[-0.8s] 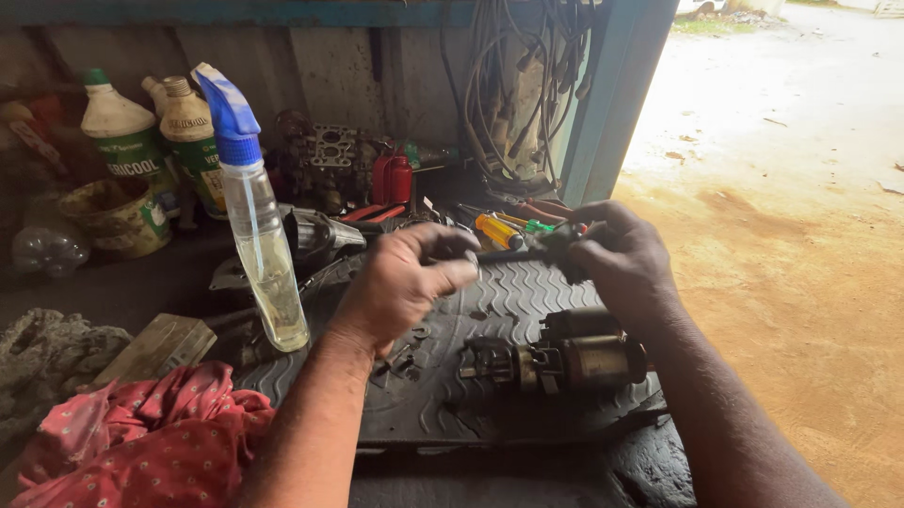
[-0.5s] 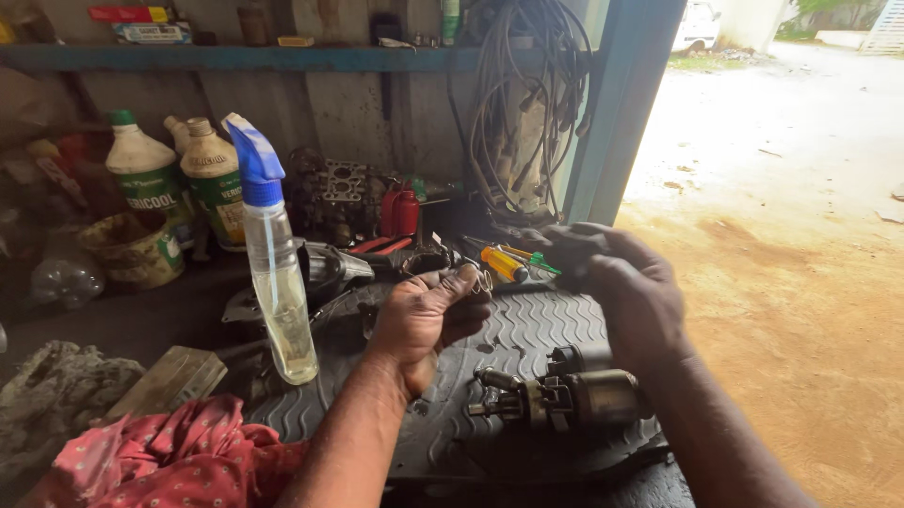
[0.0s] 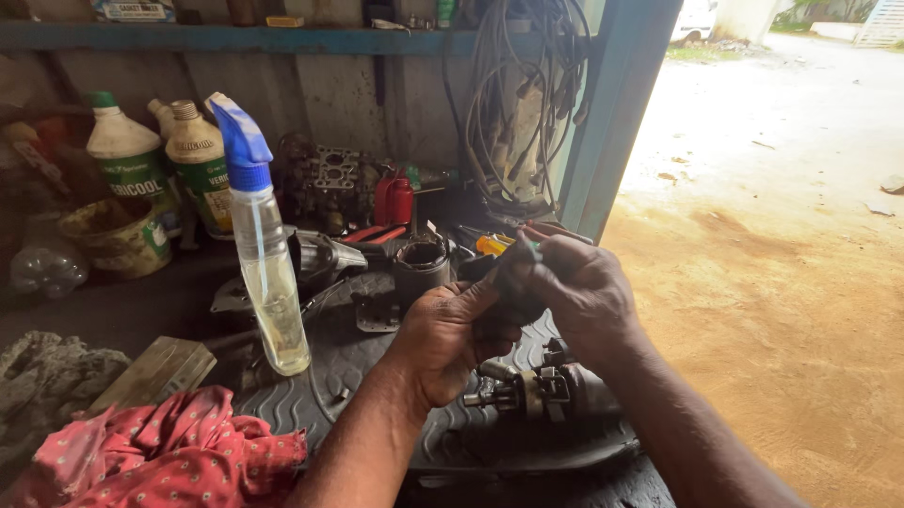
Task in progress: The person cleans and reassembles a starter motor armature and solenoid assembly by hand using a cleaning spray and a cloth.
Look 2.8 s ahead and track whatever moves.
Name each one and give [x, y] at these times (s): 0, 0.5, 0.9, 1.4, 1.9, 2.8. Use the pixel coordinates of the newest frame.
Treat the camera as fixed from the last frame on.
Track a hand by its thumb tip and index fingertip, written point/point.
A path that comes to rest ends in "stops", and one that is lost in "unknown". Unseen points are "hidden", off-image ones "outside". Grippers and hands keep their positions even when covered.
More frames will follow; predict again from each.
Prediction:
dark cleaning cloth: [517, 277] [551, 285] [522, 320] [514, 319] [486, 316] [495, 312]
small metal coil spring: [470, 272] [473, 272] [482, 275] [489, 265] [484, 263] [474, 258]
left hand: [495, 272]/[513, 293] [460, 258]/[468, 269] [467, 251]/[474, 269] [488, 265]/[497, 253] [458, 254]/[469, 268] [452, 249]/[469, 249]
right hand: [523, 268]/[512, 271] [564, 248]/[556, 243] [506, 295]/[500, 277] [504, 286]/[487, 277] [481, 335]/[466, 279] [488, 321]/[474, 259]

